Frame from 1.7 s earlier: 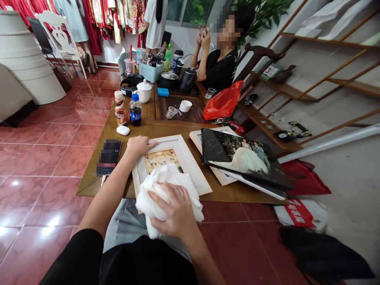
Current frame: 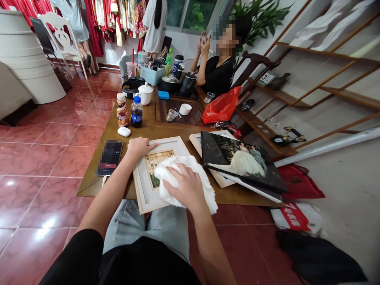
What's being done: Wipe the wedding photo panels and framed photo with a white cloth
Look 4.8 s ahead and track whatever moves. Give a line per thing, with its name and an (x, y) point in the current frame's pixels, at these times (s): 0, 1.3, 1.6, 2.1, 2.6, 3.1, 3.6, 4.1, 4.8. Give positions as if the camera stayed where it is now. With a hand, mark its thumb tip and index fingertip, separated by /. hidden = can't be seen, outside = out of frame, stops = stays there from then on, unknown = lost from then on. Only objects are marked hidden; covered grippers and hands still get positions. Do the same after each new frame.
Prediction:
white cloth: (185, 181) (165, 171) (180, 165) (175, 158) (174, 155) (174, 151) (184, 163) (197, 190) (163, 199)
left hand: (159, 143)/(146, 145) (158, 142)/(146, 146) (150, 138)/(146, 146) (150, 138)/(146, 146) (149, 139)/(146, 145) (151, 139)/(146, 146) (156, 141)/(146, 145) stops
right hand: (166, 180)/(166, 169) (147, 177)/(146, 163) (161, 164)/(165, 152) (159, 159)/(163, 146) (156, 156)/(159, 144) (160, 150)/(162, 139) (169, 161)/(172, 150) (184, 187)/(185, 173) (142, 211)/(140, 187)

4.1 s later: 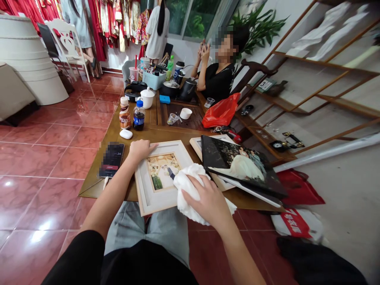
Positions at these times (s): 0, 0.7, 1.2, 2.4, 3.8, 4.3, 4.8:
white cloth: (198, 192) (164, 201) (158, 178) (166, 180) (180, 180) (185, 185) (181, 173)
right hand: (184, 190)/(185, 176) (142, 212)/(141, 188) (138, 180)/(140, 166) (146, 188)/(145, 172) (162, 181)/(162, 168) (166, 185)/(165, 173) (163, 171)/(166, 159)

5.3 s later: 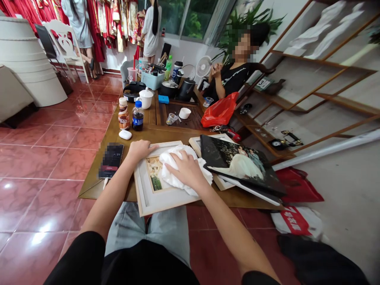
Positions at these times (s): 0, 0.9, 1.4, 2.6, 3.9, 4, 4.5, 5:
white cloth: (184, 168) (163, 208) (200, 198) (186, 193) (182, 174) (180, 174) (177, 170) (171, 169)
right hand: (167, 165)/(170, 155) (138, 219)/(141, 194) (188, 197)/(191, 182) (162, 192)/(165, 178) (163, 171)/(167, 159) (160, 172)/(164, 159) (159, 167)/(163, 155) (154, 170)/(155, 156)

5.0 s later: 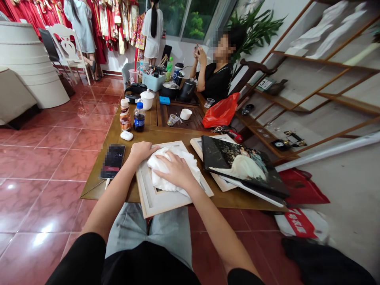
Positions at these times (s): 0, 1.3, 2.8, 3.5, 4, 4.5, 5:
white cloth: (172, 169) (187, 171) (200, 194) (169, 201) (195, 194) (169, 200) (169, 200)
right hand: (155, 171)/(156, 156) (170, 175)/(168, 163) (178, 185)/(180, 179) (151, 211)/(150, 191) (179, 194)/(180, 181) (148, 210)/(150, 190) (151, 211)/(151, 192)

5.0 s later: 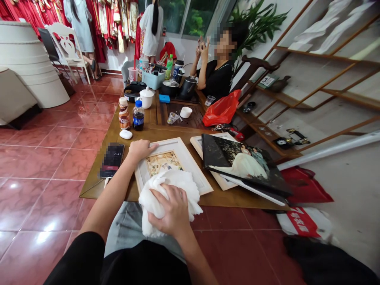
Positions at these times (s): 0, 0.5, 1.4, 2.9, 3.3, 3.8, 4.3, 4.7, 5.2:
white cloth: (168, 199) (188, 193) (196, 180) (200, 194) (165, 196) (197, 193) (174, 193) (191, 188) (174, 183)
left hand: (159, 144)/(148, 149) (156, 146)/(149, 146) (162, 151)/(161, 136) (164, 149)/(151, 142) (163, 149)/(150, 141) (162, 149)/(150, 142) (162, 149)/(150, 141) (162, 148)/(150, 142) (153, 142)/(150, 142)
right hand: (150, 210)/(150, 191) (182, 211)/(169, 194) (195, 195)/(182, 183) (186, 194)/(187, 182) (142, 203)/(147, 185) (181, 192)/(184, 180) (152, 195)/(154, 180) (174, 180)/(176, 172) (154, 180)/(155, 169)

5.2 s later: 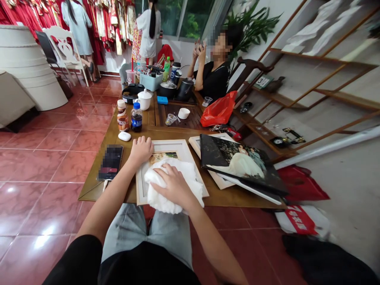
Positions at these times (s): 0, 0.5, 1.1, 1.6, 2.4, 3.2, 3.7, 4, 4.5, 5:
white cloth: (173, 184) (168, 174) (172, 161) (168, 166) (187, 201) (183, 205) (199, 191) (203, 186) (203, 189) (204, 190)
left hand: (151, 143)/(148, 143) (150, 144)/(148, 144) (151, 143)/(148, 144) (151, 144)/(148, 144) (151, 145)/(147, 143) (153, 146)/(140, 150) (149, 151)/(145, 145) (149, 152)/(145, 135) (161, 154)/(161, 142) (156, 147)/(152, 140)
right hand: (152, 182)/(153, 170) (149, 172)/(152, 161) (154, 157)/(156, 147) (153, 177)/(148, 164) (167, 212)/(161, 194) (161, 210)/(159, 194) (184, 195)/(178, 183) (189, 189)/(183, 178) (198, 186)/(194, 173) (187, 185)/(187, 175)

